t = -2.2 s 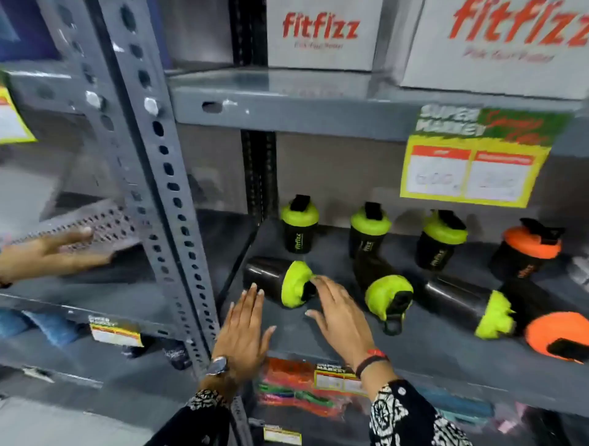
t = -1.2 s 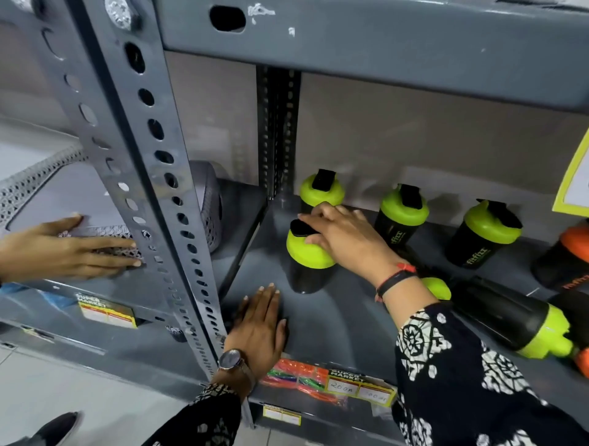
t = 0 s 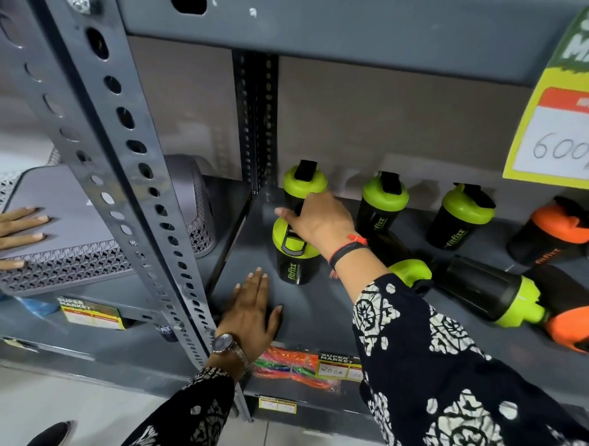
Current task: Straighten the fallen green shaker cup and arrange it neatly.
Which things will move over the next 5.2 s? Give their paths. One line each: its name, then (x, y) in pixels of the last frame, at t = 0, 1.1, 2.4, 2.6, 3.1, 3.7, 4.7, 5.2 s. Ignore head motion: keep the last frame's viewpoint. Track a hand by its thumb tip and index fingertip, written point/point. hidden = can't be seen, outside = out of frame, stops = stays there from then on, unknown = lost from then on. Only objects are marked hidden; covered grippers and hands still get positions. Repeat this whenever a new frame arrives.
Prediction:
black shaker cup with green lid: (401, 267) (413, 261) (391, 262) stops
black shaker cup with green lid: (491, 292) (491, 292) (491, 292) (491, 292) (461, 287) (481, 271) (473, 277) (479, 279)
left hand: (279, 300)/(264, 272) (347, 305)/(338, 272) (348, 304)/(338, 272) (368, 313)/(343, 285) (441, 325)/(424, 297) (438, 316)/(420, 284) stops
right hand: (280, 203)/(306, 222) (422, 270)/(436, 251) (385, 224)/(400, 224) (473, 224)/(470, 224) (524, 340)/(531, 305) (525, 270)/(523, 243) (492, 248)/(503, 243) (492, 242)/(510, 242)

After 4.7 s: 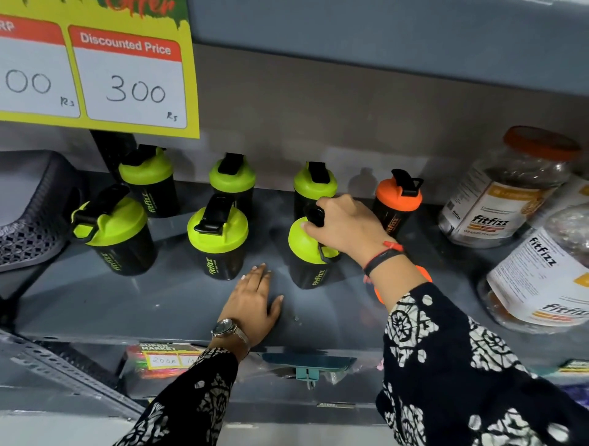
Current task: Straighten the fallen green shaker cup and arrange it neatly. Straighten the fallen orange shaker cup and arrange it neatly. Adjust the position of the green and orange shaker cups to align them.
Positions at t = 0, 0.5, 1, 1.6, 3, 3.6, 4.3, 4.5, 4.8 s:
black shaker cup with orange lid: (414, 278) (414, 278) (414, 278) (392, 269) (426, 260) (424, 264) (418, 263) (419, 264) (422, 272)
left hand: (280, 290)/(268, 262) (281, 291)/(269, 263) (338, 341)/(339, 307) (357, 304)/(348, 275) (360, 306)/(351, 274) (360, 307)/(349, 284) (332, 278)/(292, 263) (328, 278)/(295, 266) (329, 289)/(295, 274)
right hand: (304, 220)/(321, 214) (301, 213)/(325, 213) (401, 317)/(422, 287) (393, 314)/(411, 284) (427, 241)/(427, 216) (443, 223)/(448, 228) (383, 290)/(418, 270) (385, 290)/(416, 274) (386, 298)/(416, 283)

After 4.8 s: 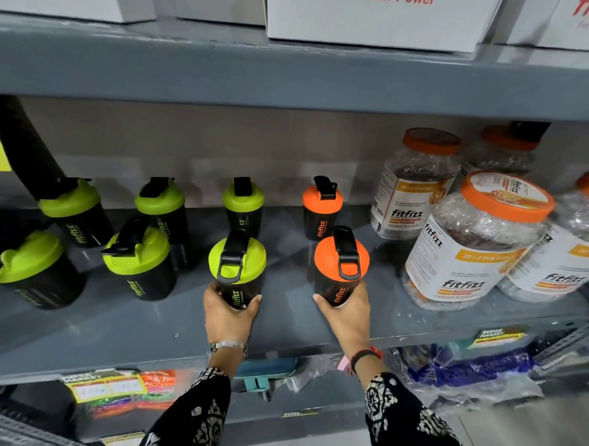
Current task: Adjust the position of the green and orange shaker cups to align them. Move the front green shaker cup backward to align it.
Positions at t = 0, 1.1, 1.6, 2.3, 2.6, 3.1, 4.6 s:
black shaker cup with green lid: (39, 269) (39, 269) (39, 269) (39, 269) (39, 269) (47, 268) (26, 283)
black shaker cup with green lid: (142, 261) (142, 261) (142, 261) (142, 261) (142, 261) (146, 261) (142, 276)
left hand: (259, 296)/(225, 285) (260, 300)/(223, 289) (257, 300)/(220, 291) (237, 320)/(186, 296) (119, 331)/(69, 313) (80, 296)/(11, 285) (51, 313)/(6, 303)
right hand: (313, 296)/(340, 279) (314, 299)/(340, 281) (315, 299)/(340, 281) (313, 322)/(362, 301) (234, 350)/(268, 338) (114, 295)/(181, 270) (115, 306)/(161, 286)

